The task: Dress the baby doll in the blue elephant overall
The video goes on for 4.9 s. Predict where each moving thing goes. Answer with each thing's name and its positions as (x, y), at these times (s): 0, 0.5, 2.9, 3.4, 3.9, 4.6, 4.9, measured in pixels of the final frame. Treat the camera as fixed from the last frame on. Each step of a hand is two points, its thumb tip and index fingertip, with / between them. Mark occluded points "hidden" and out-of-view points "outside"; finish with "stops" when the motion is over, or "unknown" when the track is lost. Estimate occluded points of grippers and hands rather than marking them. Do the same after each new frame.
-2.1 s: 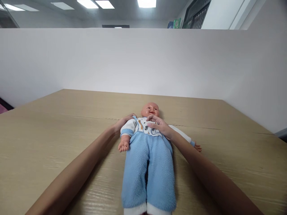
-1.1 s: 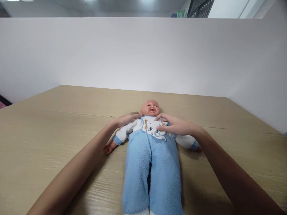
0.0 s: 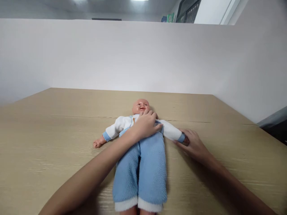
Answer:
left hand: (161, 125)/(156, 120) (161, 127)/(162, 125) (152, 115)/(150, 116) (150, 113)/(147, 115) (149, 117)/(150, 115) (144, 117)/(143, 113) (126, 127)/(127, 125)
right hand: (175, 142)/(177, 132) (171, 124)/(176, 117) unknown

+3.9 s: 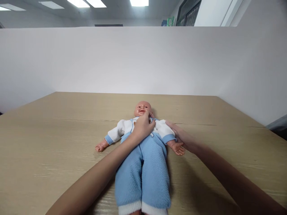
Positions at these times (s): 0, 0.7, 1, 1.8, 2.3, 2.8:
left hand: (153, 120)/(154, 118) (148, 120)/(146, 116) (129, 130)/(130, 128) (126, 133)/(125, 139) (135, 127)/(136, 126) (166, 134)/(165, 123)

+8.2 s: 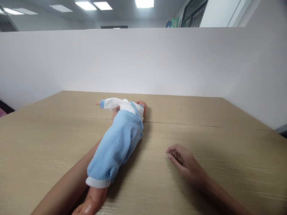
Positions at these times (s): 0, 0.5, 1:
right hand: (170, 154)/(168, 157) (168, 156)/(167, 158) (170, 149)/(168, 148)

